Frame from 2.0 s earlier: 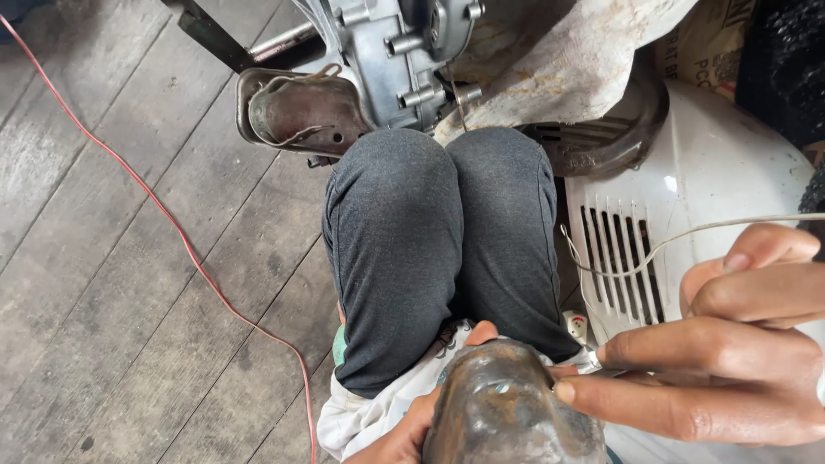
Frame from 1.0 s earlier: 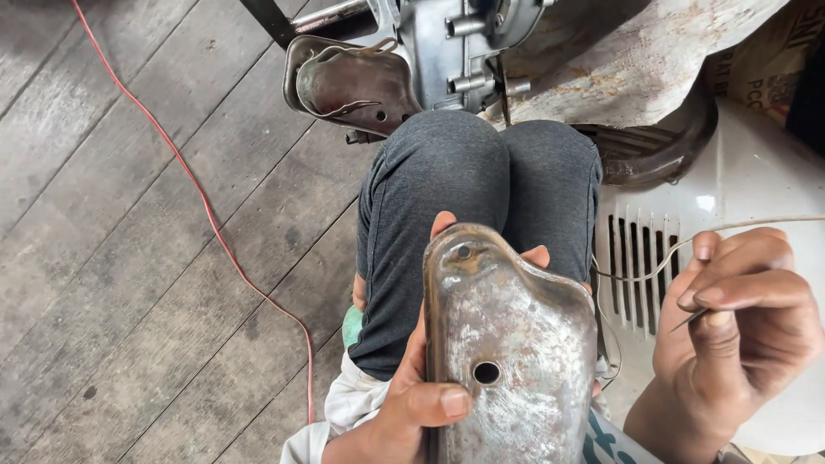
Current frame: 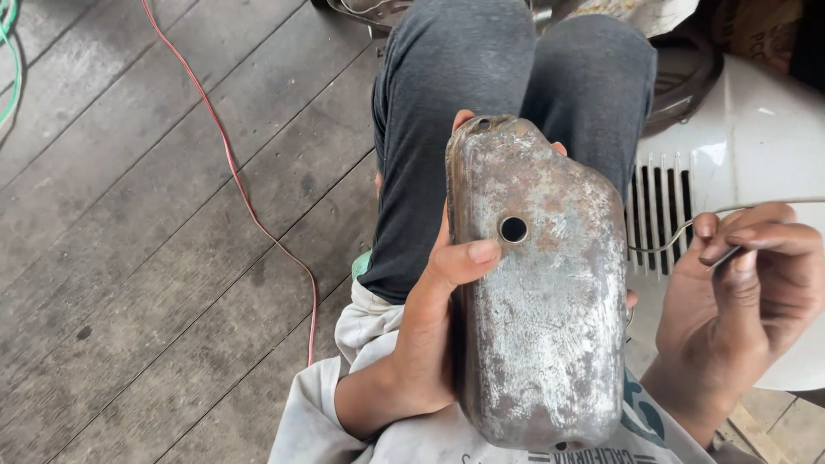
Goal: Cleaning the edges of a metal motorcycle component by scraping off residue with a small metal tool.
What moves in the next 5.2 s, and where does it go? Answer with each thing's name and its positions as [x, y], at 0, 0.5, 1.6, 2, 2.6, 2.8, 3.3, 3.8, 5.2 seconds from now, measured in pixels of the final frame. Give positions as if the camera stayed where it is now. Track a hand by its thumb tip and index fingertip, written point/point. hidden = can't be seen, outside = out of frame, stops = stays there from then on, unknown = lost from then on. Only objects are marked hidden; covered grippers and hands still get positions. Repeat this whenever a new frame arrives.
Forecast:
rusty metal muffler cover: [539, 284] [592, 320] [561, 85] [563, 45] outside outside outside [504, 37] [500, 7]
small metal scraper blade: [726, 258] [802, 361] [777, 159] [649, 106] [630, 103] [621, 116] [614, 120] [598, 103] [587, 94]
left hand: [493, 253]/[482, 114] [515, 223]/[609, 214] outside outside outside outside outside [490, 43]/[493, 11] outside
right hand: [737, 249]/[744, 244] outside [784, 149]/[797, 142] [665, 91]/[666, 87] [656, 85]/[654, 91] [650, 96]/[646, 105] [640, 98]/[633, 106] [624, 80]/[614, 89] [618, 70]/[608, 80]

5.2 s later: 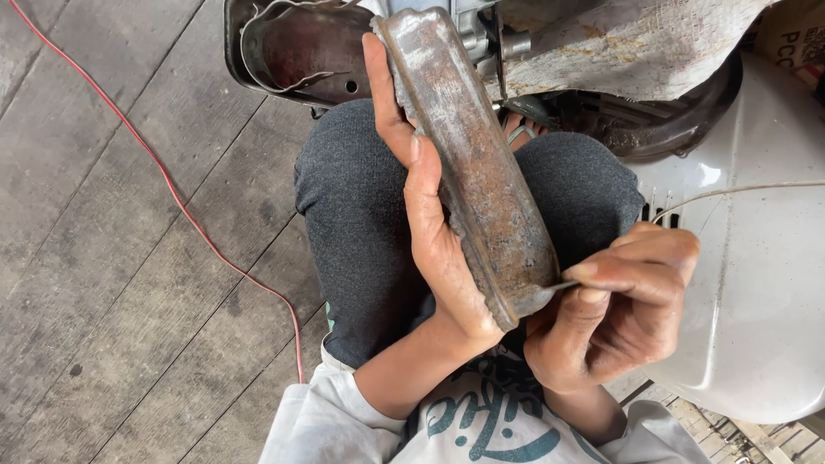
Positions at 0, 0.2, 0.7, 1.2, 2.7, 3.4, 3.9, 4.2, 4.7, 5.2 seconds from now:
rusty metal muffler cover: [469, 168] [471, 167] [473, 174] [472, 177] [475, 160] [486, 174] [481, 168] stops
small metal scraper blade: [559, 286] [561, 279] [562, 294] [558, 291] [562, 280] [574, 296] [554, 312] [556, 310] [567, 296] [571, 309]
left hand: [419, 152]/[387, 62] [428, 148]/[372, 53] [431, 149]/[380, 53] [423, 147]/[378, 53] [428, 147]/[375, 48] [444, 163]/[392, 56] [441, 156]/[389, 52] [448, 152]/[392, 53] [445, 167]/[388, 65] [445, 178]/[380, 76]
right hand: [591, 276]/[582, 266] [594, 272]/[587, 262] [596, 278]/[586, 272] [588, 280]/[579, 272] [600, 275]/[595, 267] [601, 291]/[607, 284] [599, 295]/[593, 297] [601, 290]/[593, 295] [601, 286]/[601, 287] [608, 296]/[607, 296]

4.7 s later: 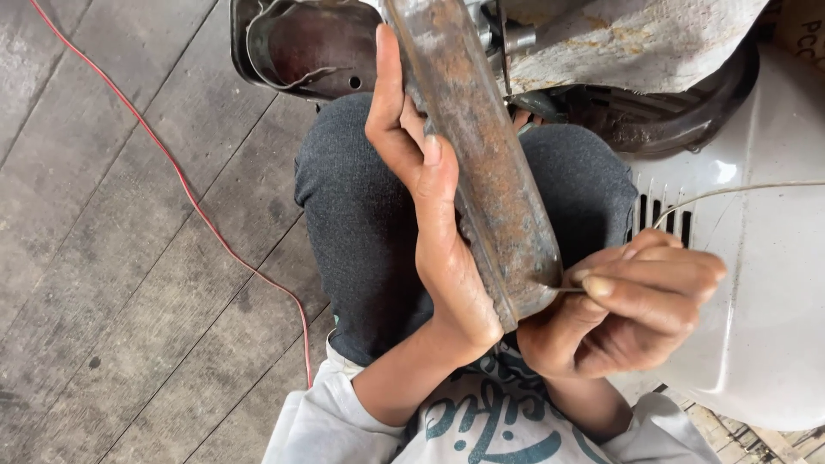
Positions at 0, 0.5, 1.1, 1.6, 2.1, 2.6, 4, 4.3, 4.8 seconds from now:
small metal scraper blade: [565, 289] [568, 303] [572, 305] [580, 291] [580, 294] [571, 292] [570, 295] [571, 293] [561, 292]
left hand: [438, 154]/[385, 49] [437, 166]/[376, 61] [438, 173]/[370, 64] [434, 167]/[367, 60] [448, 183]/[384, 64] [449, 169]/[389, 50] [436, 167]/[361, 58] [443, 166]/[372, 52] [443, 170]/[374, 64]
right hand: [600, 280]/[601, 281] [607, 290]/[606, 290] [611, 286]/[610, 290] [608, 281]/[616, 284] [611, 290]/[620, 286] [607, 289]/[608, 286] [604, 290]/[607, 295] [603, 282]/[608, 302] [602, 283]/[599, 296]

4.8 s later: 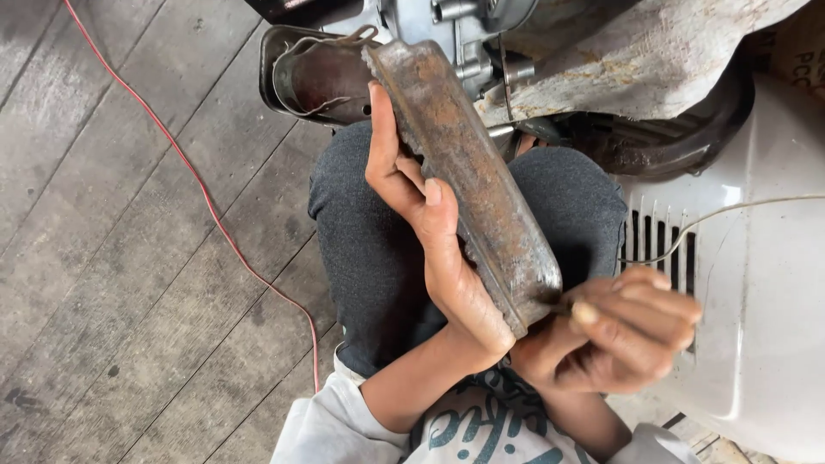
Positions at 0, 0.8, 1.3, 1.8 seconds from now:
left hand: [435, 190]/[378, 97] [434, 194]/[379, 98] [434, 197]/[389, 97] [419, 205]/[386, 104]
right hand: [594, 299]/[590, 311] [593, 302]/[588, 305] [595, 310]/[595, 308] [595, 316]/[587, 312]

